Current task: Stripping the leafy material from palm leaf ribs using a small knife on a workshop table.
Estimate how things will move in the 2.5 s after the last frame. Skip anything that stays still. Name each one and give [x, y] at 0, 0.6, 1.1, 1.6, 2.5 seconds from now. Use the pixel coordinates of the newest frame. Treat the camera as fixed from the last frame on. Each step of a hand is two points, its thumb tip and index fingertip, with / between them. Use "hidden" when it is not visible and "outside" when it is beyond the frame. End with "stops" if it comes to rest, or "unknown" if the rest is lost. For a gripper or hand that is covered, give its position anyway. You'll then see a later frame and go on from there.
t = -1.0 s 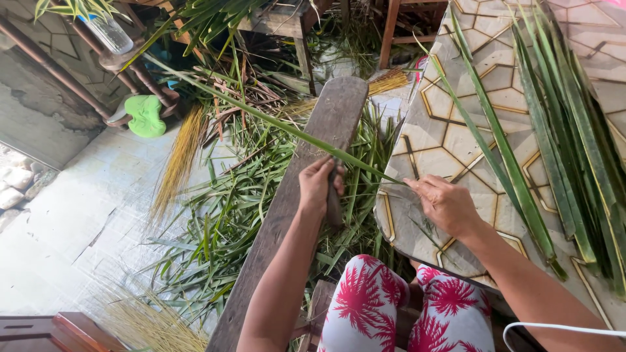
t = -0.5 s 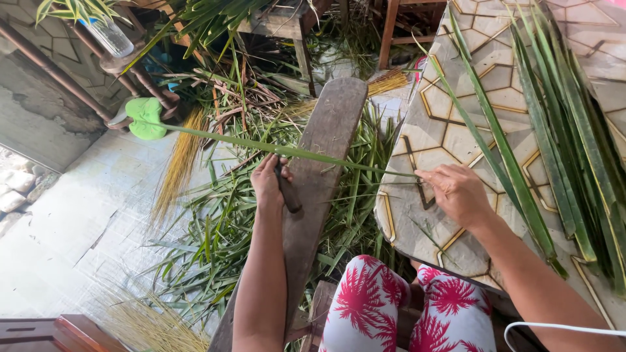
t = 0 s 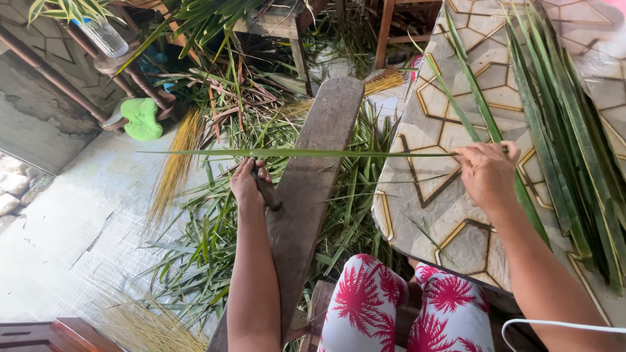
small knife with dark handle: [265, 188] [247, 190] [220, 201] [207, 209] [384, 178]
long green palm leaf: [303, 154] [317, 153] [350, 162] [384, 158] [359, 161]
left hand: [254, 159]/[250, 160] [232, 165]/[229, 164] [201, 187]/[199, 186] [189, 213]/[186, 209] [397, 184]/[392, 192]
right hand: [460, 162]/[453, 150] [490, 149]/[484, 144] [521, 143]/[518, 133] [575, 139]/[571, 124] [411, 190]/[413, 197]

